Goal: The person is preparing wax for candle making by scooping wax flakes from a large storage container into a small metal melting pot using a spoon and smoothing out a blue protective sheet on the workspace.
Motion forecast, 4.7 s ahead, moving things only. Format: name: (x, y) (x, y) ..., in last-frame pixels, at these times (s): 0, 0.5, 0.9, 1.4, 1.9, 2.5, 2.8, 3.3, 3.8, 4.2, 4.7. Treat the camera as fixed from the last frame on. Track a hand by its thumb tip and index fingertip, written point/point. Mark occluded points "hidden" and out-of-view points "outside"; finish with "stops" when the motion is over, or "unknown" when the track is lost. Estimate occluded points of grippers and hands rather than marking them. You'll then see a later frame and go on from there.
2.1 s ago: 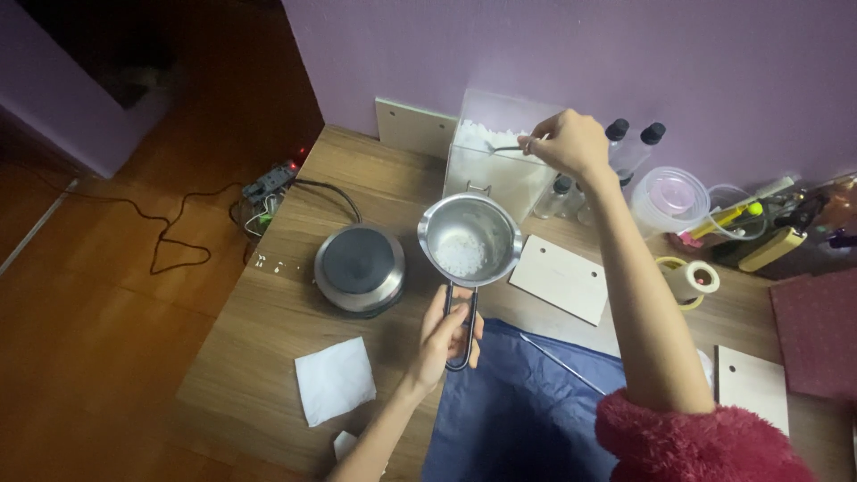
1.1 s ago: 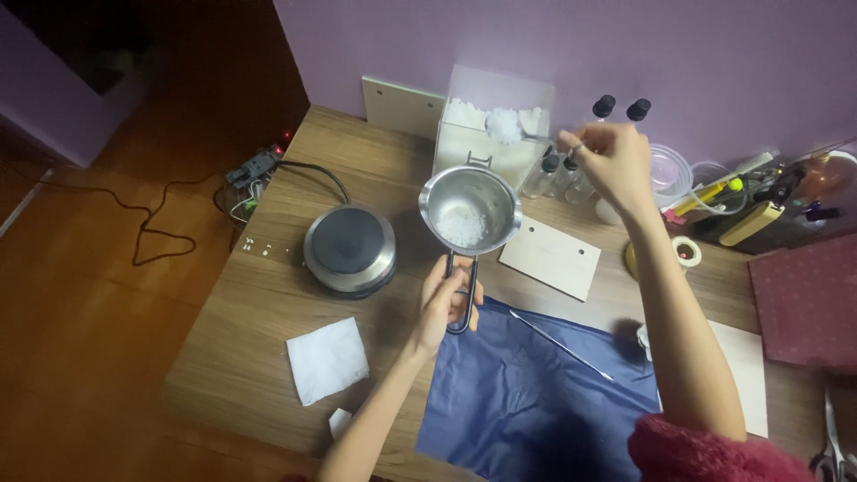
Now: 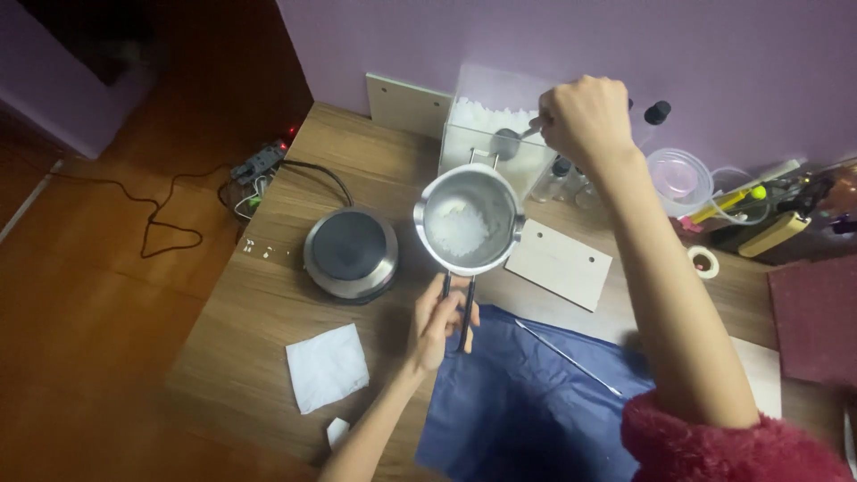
small steel melting pot with black handle: (469, 221) (441, 222) (429, 217) (465, 221) (477, 227) (478, 233) (477, 226) (398, 198) (336, 216) (318, 230) (340, 230)
metal spoon: (528, 134) (526, 137) (513, 124) (541, 111) (530, 209) (524, 224) (531, 204) (562, 113) (490, 169) (450, 210) (483, 245)
left hand: (458, 293)/(472, 290) (446, 299)/(458, 288) (438, 292)/(450, 280) (455, 293)/(470, 287) (458, 302)/(477, 293) (459, 304)/(477, 295) (460, 296)/(479, 290) (377, 293)/(400, 287) (320, 298)/(341, 284) (289, 302)/(316, 290) (246, 297)/(331, 292)
right hand: (556, 118)/(552, 123) (521, 136)/(536, 134) (518, 115)/(531, 118) (557, 107)/(565, 127) (553, 205)/(566, 212) (549, 221)/(555, 223) (551, 197)/(558, 206) (609, 124)/(587, 129) (522, 183)/(518, 173) (477, 216)/(474, 210) (501, 262)/(505, 250)

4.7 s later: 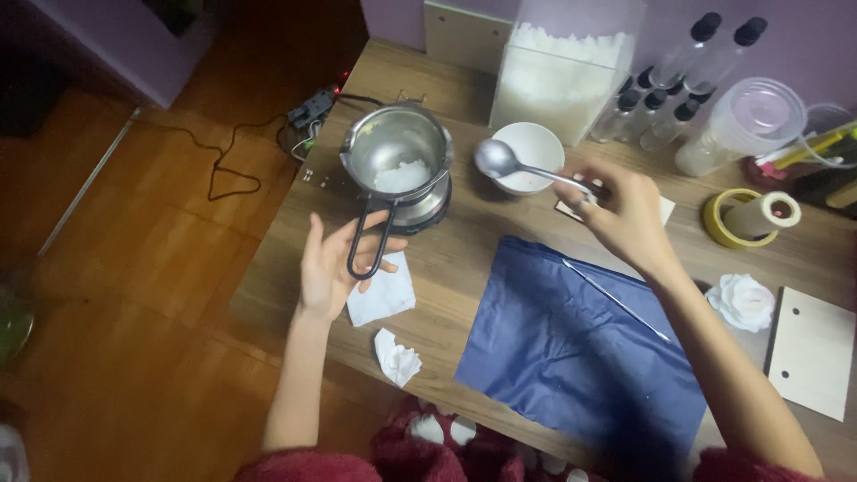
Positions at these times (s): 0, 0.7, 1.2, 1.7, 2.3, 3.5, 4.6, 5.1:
metal spoon: (538, 171) (566, 308) (583, 306) (584, 308) (574, 309) (574, 300) (611, 323) (595, 335)
left hand: (311, 212)/(385, 218) (468, 309)/(460, 290) (425, 243)/(388, 248) (413, 239)/(385, 244) (415, 238)/(386, 243) (408, 239)/(384, 240) (411, 239)/(386, 245) (420, 247)/(390, 252)
right hand: (556, 189)/(561, 178) (585, 324)/(585, 323) (597, 321)/(599, 319) (596, 320)/(597, 319) (586, 321)/(589, 321) (585, 312)/(589, 312) (637, 347)/(637, 340) (611, 353)/(615, 346)

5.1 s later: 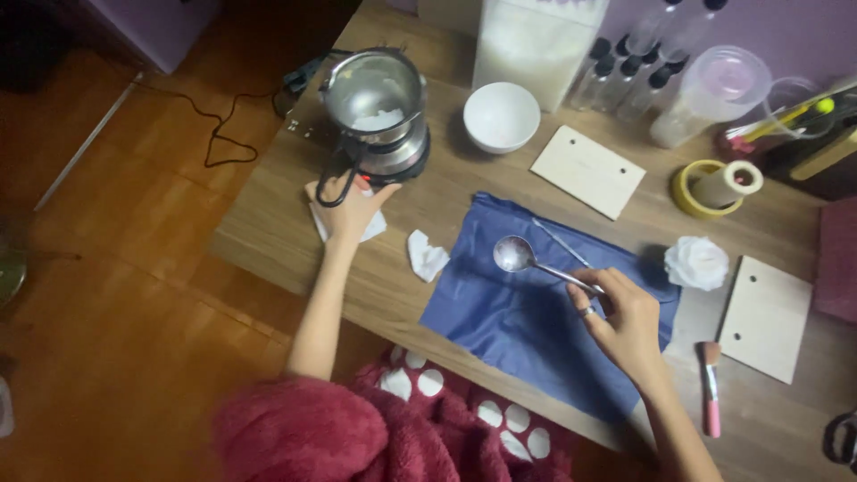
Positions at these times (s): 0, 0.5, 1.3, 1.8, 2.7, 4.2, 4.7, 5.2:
metal spoon: (552, 270) (540, 250) (519, 250) (509, 143) (600, 227) (407, 233) (409, 234) (401, 249)
thin metal stirring rod: (570, 252) (570, 252) (570, 252) (570, 252) (570, 252) (594, 203) (467, 18) (408, 45)
left hand: (397, 190)/(366, 190) (390, 186)/(362, 186) (494, 235)/(489, 222) (407, 139)/(414, 119) (470, 160)/(459, 164) (401, 224)/(388, 237) (433, 240)/(413, 245) (303, 125)/(318, 152)
right hand: (565, 287)/(569, 282) (549, 265)/(552, 259) (534, 274)/(535, 271) (535, 167)/(533, 165) (601, 254)/(591, 256) (605, 174)/(603, 167) (431, 9)/(421, 20) (391, 13)/(396, 46)

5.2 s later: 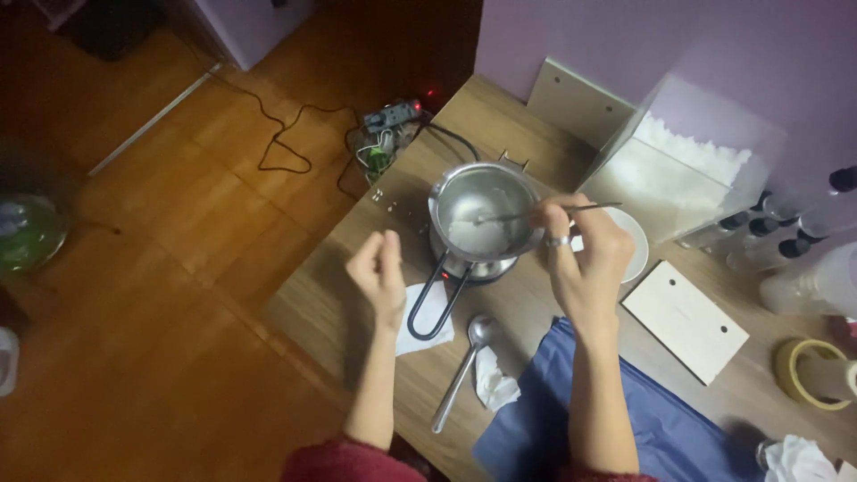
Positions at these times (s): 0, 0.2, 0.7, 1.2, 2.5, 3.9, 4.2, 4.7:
thin metal stirring rod: (546, 212) (524, 217) (519, 209) (529, 210) (503, 221) outside outside outside
left hand: (393, 234)/(401, 262) (417, 232)/(418, 276) (435, 274)/(427, 310) (430, 312)/(454, 330) (424, 274)/(446, 314) outside outside/(621, 477) outside/(627, 449)
right hand: (549, 196)/(535, 214) (520, 203)/(516, 222) (514, 196)/(520, 224) (529, 200)/(529, 220) (496, 214)/(494, 227) outside outside outside

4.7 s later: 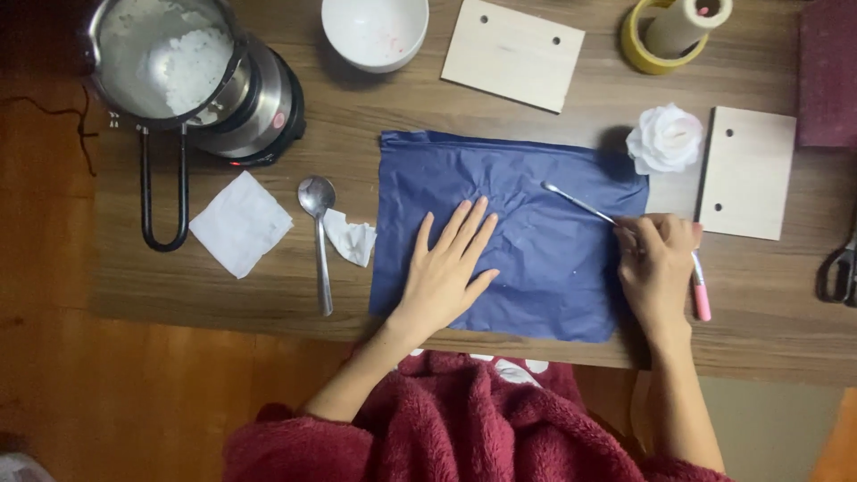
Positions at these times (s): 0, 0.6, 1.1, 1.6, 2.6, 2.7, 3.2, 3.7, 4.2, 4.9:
thin metal stirring rod: (609, 220) (631, 205) (649, 203) (658, 215) stops
blue protective sheet: (506, 237) (506, 237) (506, 237) (501, 243) (463, 239) (466, 249) (516, 306) (497, 309) stops
pale wooden board with two holes: (513, 55) (513, 55) (513, 55) (513, 55) (513, 55) (513, 55) (513, 55) (513, 55) (513, 55) (509, 100)
left hand: (497, 270)/(497, 217) (505, 250)/(509, 201) (462, 149)/(468, 127) (458, 143)/(455, 143) (414, 137)/(408, 142) (413, 154)/(416, 157) (428, 208)/(459, 205) (473, 236)/(475, 216) (475, 228)/(475, 219) (484, 260)/(495, 207)
right hand: (622, 234)/(619, 225) (640, 208)/(643, 204) (653, 212)/(659, 207) (582, 186)/(578, 176) (595, 181)/(594, 176) (609, 197)/(607, 189) (699, 237)/(704, 226) (537, 236)/(534, 218) (548, 176)/(551, 156) (547, 161)/(534, 63)

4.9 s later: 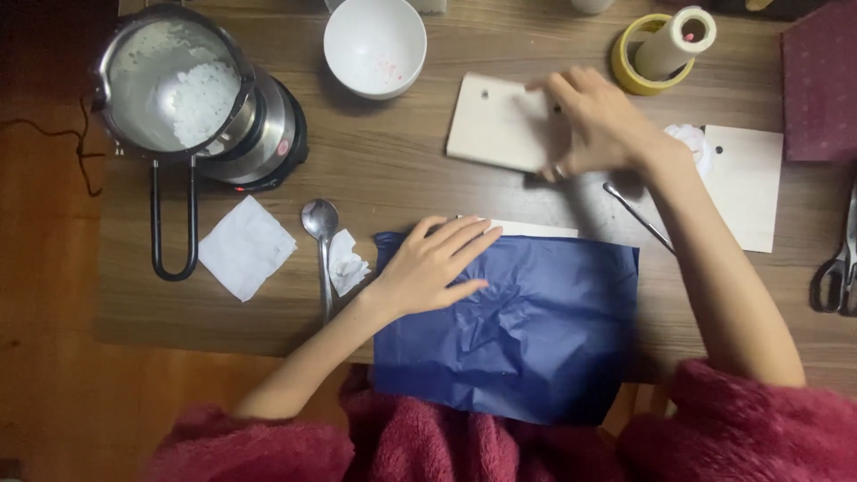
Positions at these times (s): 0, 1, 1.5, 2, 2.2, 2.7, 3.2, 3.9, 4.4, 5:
blue protective sheet: (503, 328) (503, 328) (503, 328) (503, 328) (503, 328) (504, 327) (505, 272) (520, 338) (533, 322) (528, 299)
pale wooden board with two holes: (509, 125) (505, 194) stops
pale wooden board with two holes: (741, 189) (741, 189) (741, 189) (741, 189) (746, 186) (761, 190) (676, 477) (554, 322) (488, 238) hidden
left hand: (489, 281)/(499, 229) (481, 236)/(491, 225) (484, 239)/(489, 226) (485, 263)/(484, 258) (526, 354)/(517, 366) (520, 403)/(522, 395) (553, 297)/(565, 316) (533, 433)/(550, 406) (467, 293)/(465, 259) (439, 232)/(432, 230)
right hand: (548, 182)/(533, 90) (540, 246)/(537, 198) (532, 243)/(528, 229) (710, 229)/(721, 215) (709, 210)/(798, 184) (730, 211)/(796, 196) outside/(702, 456) (593, 343)/(594, 307) (679, 309)/(653, 299) (650, 288)/(653, 266)

